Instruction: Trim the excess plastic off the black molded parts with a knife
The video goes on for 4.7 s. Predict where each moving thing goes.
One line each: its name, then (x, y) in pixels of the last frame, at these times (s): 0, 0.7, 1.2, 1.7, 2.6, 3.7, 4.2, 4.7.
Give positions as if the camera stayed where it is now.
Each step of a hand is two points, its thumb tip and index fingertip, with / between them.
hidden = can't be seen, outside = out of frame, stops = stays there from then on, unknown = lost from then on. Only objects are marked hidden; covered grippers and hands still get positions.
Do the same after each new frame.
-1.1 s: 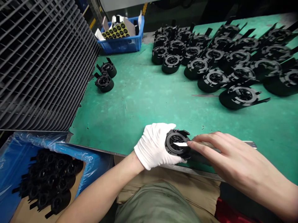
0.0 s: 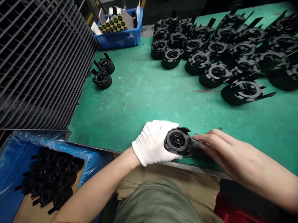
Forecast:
black molded plastic part: (178, 142) (178, 142) (178, 142) (178, 142) (177, 142) (176, 141) (172, 138) (172, 138)
metal trimming knife: (201, 142) (189, 141) (185, 141) (185, 142) (188, 142) (208, 141) (223, 140) (187, 133)
left hand: (186, 155)/(178, 134) (188, 153)/(182, 135) (187, 152)/(181, 137) (188, 153)/(184, 134) (187, 151)/(179, 138) (193, 166)/(175, 137) (170, 135)/(166, 118) (180, 162)/(174, 124)
right hand: (201, 147)/(194, 143) (201, 145)/(184, 139) (209, 148)/(182, 138) (211, 149)/(182, 139) (210, 142)/(182, 140) (204, 144)/(193, 134) (223, 145)/(210, 134) (200, 135)/(185, 133)

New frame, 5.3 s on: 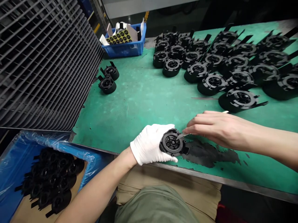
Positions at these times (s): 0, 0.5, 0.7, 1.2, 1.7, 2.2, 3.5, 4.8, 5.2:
metal trimming knife: (183, 134) (183, 135) (183, 134) (182, 136) (185, 137) (189, 140) (189, 141) (185, 138) (185, 138)
left hand: (180, 165)/(174, 130) (180, 162)/(174, 135) (180, 162)/(175, 134) (181, 162)/(176, 133) (179, 160)/(176, 131) (178, 159)/(176, 131) (179, 161)/(176, 134) stops
right hand: (199, 127)/(184, 135) (197, 128)/(183, 136) (197, 126)/(183, 135) (201, 129)/(183, 135) (209, 137)/(184, 136) (215, 150)/(188, 137) (217, 152)/(187, 143) (205, 136)/(185, 137) (205, 136)/(186, 137)

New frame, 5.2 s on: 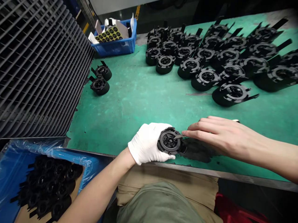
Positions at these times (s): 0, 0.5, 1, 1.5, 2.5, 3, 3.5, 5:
metal trimming knife: (182, 136) (180, 136) (188, 130) (183, 145) (177, 146) (177, 145) (177, 146) (181, 151)
left hand: (177, 159)/(173, 133) (176, 159)/(172, 133) (176, 159)/(172, 132) (183, 165)/(167, 129) (177, 165)/(165, 129) (180, 165)/(168, 131) (178, 165)/(168, 130) (182, 167)/(168, 133)
right hand: (200, 131)/(182, 135) (196, 130)/(184, 137) (203, 130)/(187, 129) (201, 155)/(183, 147) (200, 151)/(177, 146) (197, 152)/(179, 147) (204, 151)/(179, 147) (193, 164)/(181, 151)

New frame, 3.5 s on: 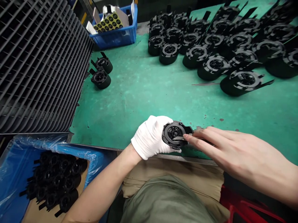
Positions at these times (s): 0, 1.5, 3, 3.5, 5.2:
metal trimming knife: (183, 138) (188, 143) (192, 133) (191, 133) (187, 143)
right hand: (214, 142)/(186, 139) (201, 156)/(188, 143) (208, 143)/(192, 133) (214, 146)/(191, 134) (199, 154)/(191, 148)

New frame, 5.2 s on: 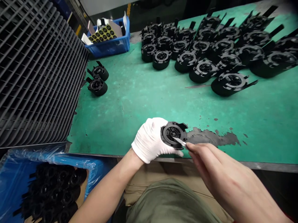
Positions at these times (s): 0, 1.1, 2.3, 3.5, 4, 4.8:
black molded plastic part: (173, 134) (180, 142) stops
metal trimming knife: (185, 144) (199, 147) (198, 146) (193, 152) (199, 139) (199, 142)
left hand: (186, 158)/(169, 131) (189, 165)/(178, 136) (188, 165)/(180, 138) (204, 164)/(175, 136) (195, 159)/(174, 134) (197, 159)/(176, 139)
right hand: (197, 155)/(189, 150) (225, 162)/(203, 148) (229, 168)/(203, 150) (218, 172)/(196, 154) (217, 146)/(202, 139) (227, 156)/(201, 141)

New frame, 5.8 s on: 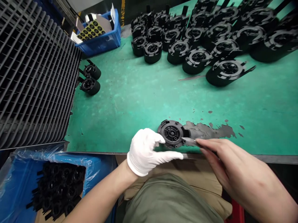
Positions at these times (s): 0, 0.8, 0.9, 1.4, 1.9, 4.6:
black molded plastic part: (172, 134) (176, 134) (176, 134) (176, 134) (177, 134) (179, 133)
metal trimming knife: (197, 142) (192, 134) (191, 134) (191, 135) (190, 139) hidden
left hand: (184, 157)/(161, 138) (186, 155)/(178, 124) (186, 155)/(178, 125) (188, 157)/(178, 125) (188, 159)/(179, 124) (200, 156)/(175, 111)
right hand: (202, 154)/(196, 146) (207, 145)/(196, 135) (206, 145)/(195, 136) (218, 150)/(196, 142) (214, 156)/(194, 143) unknown

